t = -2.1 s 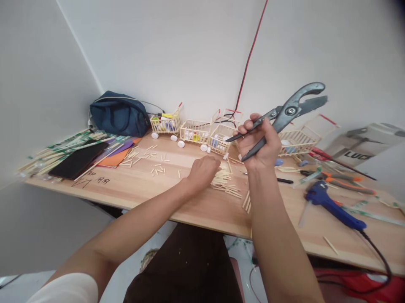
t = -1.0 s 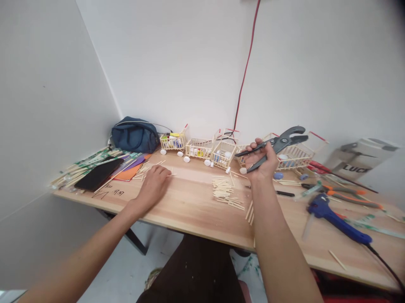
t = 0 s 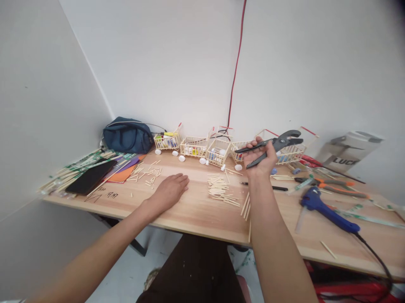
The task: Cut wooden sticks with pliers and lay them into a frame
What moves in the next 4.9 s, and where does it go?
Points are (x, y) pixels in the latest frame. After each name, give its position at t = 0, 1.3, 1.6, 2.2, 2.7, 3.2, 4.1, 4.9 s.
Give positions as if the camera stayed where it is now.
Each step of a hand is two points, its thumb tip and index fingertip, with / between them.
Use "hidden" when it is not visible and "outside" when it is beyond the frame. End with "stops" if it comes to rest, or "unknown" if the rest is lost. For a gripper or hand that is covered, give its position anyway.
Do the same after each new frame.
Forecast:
dark grey pliers: (271, 148) (267, 147) (266, 147) (264, 146) (261, 147) (262, 148) (269, 149) (276, 150)
left hand: (186, 187)/(189, 182) (199, 182)/(201, 186) (199, 180)/(201, 183) (200, 180)/(201, 183) (197, 178)/(202, 180) (197, 182)/(201, 186) (185, 185)/(189, 187) (184, 185)/(185, 191)
right hand: (270, 139)/(261, 140) (266, 140)/(255, 140) (264, 141)/(255, 140) (262, 141)/(252, 141) (257, 142)/(248, 142) (260, 142)/(251, 143) (267, 141)/(257, 141) (275, 144)/(267, 143)

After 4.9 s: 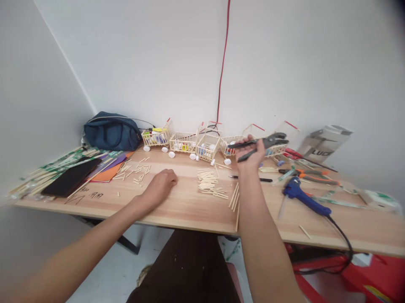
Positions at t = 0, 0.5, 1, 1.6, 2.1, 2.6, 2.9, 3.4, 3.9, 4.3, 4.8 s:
dark grey pliers: (261, 145) (228, 139) (230, 139) (235, 139) (236, 140) (234, 140) (233, 139) (233, 139) (233, 139) stops
bunch of short wooden sticks: (134, 172) (134, 172) (134, 172) (134, 172) (134, 170) (128, 166) (124, 170) (122, 172) (124, 168) (120, 169) (123, 171)
left hand: (174, 182)/(175, 188) (176, 182)/(176, 187) (170, 185)/(166, 189) (176, 192)/(179, 179) (141, 184)/(140, 171) (157, 172)/(156, 159) (145, 165)/(148, 165) (141, 205)/(149, 183) (146, 188)/(148, 170) (145, 176)/(141, 166) (184, 233)/(190, 202)
right hand: (260, 139)/(253, 138) (223, 135)/(216, 139) (224, 134)/(217, 138) (229, 136)/(221, 138) (229, 137)/(221, 139) (228, 136)/(220, 139) (228, 135)/(219, 140) (228, 135)/(219, 139) (228, 135)/(219, 139) stops

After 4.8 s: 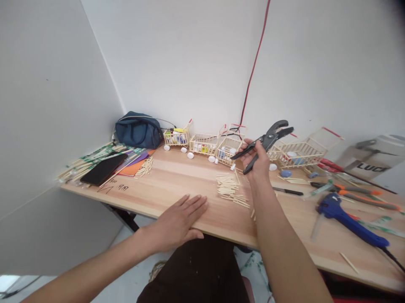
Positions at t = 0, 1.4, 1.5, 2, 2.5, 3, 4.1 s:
dark grey pliers: (265, 144) (395, 160) (389, 170) (369, 198) (358, 188) (258, 156) (317, 159)
T-shaped wooden stick piece: hidden (276, 214) (276, 214) (252, 196) (233, 180) (206, 173) (200, 181)
left hand: (203, 236)/(210, 205) (263, 250)/(271, 230) (264, 249)/(271, 229) (274, 213)/(274, 215) (251, 177)/(247, 175) (221, 163)/(218, 163) (204, 162)/(199, 171)
right hand: (259, 139)/(248, 142) (369, 153)/(341, 157) unknown

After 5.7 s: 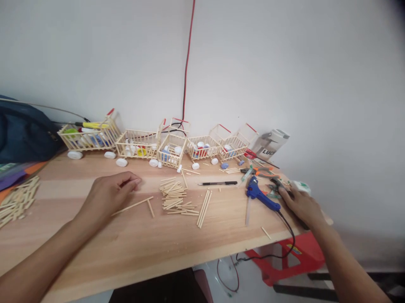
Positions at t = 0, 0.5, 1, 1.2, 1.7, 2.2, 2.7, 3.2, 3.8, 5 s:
dark grey pliers: (288, 195) (278, 195) stops
T-shaped wooden stick piece: (134, 205) (134, 205) (134, 205) (134, 205) (137, 205) (140, 186) (137, 191) (151, 188) (148, 191) (144, 191)
left hand: (137, 181)/(136, 188) (137, 179)/(121, 195) (136, 181)/(140, 185) (139, 184)/(138, 192) (130, 204)/(132, 207) (139, 190)/(144, 191) (146, 185)/(145, 184) (157, 179)/(158, 181) (155, 184)/(155, 185) (152, 183)/(151, 186)
right hand: (280, 190)/(290, 185) (287, 180)/(283, 188) (222, 185)/(217, 188) (218, 191)/(214, 193) (186, 184)/(183, 185) (174, 188)/(170, 190) (179, 178)/(180, 180) (172, 179)/(170, 181) (166, 181)/(167, 184) (164, 180)/(168, 173)

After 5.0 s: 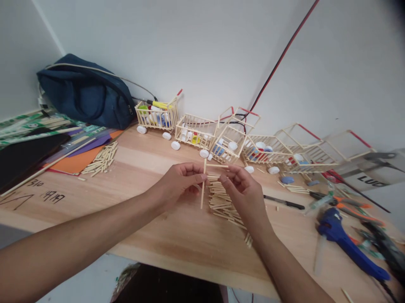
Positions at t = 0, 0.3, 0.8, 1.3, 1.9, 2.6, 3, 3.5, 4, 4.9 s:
T-shaped wooden stick piece: (204, 183) (203, 183) (197, 172) (202, 176) (203, 180) (198, 192) (199, 200) (203, 208) (202, 212) (215, 220)
long wooden stick: hidden hidden hidden hidden hidden hidden (253, 224) (254, 228) (250, 226) (249, 200)
short wooden stick: hidden hidden (206, 185) (200, 195) stops
left hand: (212, 177)/(207, 178) (210, 176)/(206, 177) (204, 166)/(199, 165) (207, 170)/(202, 169) (208, 173)/(205, 173) (206, 166)/(202, 172) (208, 173)/(203, 177) (211, 180)/(205, 184) (212, 182)/(207, 185) (216, 187)/(216, 187)
right hand: (222, 176)/(224, 168) (223, 176)/(224, 169) (215, 183)/(213, 185) (212, 186)/(206, 186) (206, 192)/(207, 199) (212, 193)/(211, 201) (247, 179)/(244, 182) (260, 214)/(258, 217) (262, 214)/(248, 214) (237, 192)/(229, 184)

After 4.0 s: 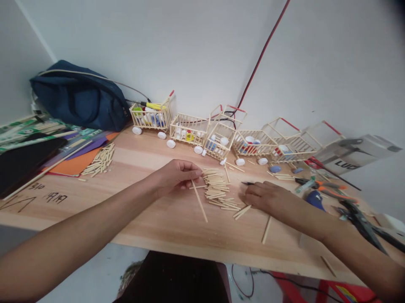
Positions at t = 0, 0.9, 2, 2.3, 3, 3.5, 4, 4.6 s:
T-shaped wooden stick piece: (199, 199) (210, 204) (207, 198) (197, 196) (198, 201) (195, 198) (190, 197) (184, 198)
long wooden stick: (243, 211) (238, 185) (227, 184) (225, 184) (220, 185) (215, 184) (210, 184) (209, 186)
right hand: (253, 200)/(241, 201) (228, 179)/(221, 173) (223, 185)/(217, 176) (221, 185)/(215, 177) (218, 186)/(210, 178) (214, 186)/(208, 177) (210, 187)/(207, 196) (204, 190)/(204, 203)

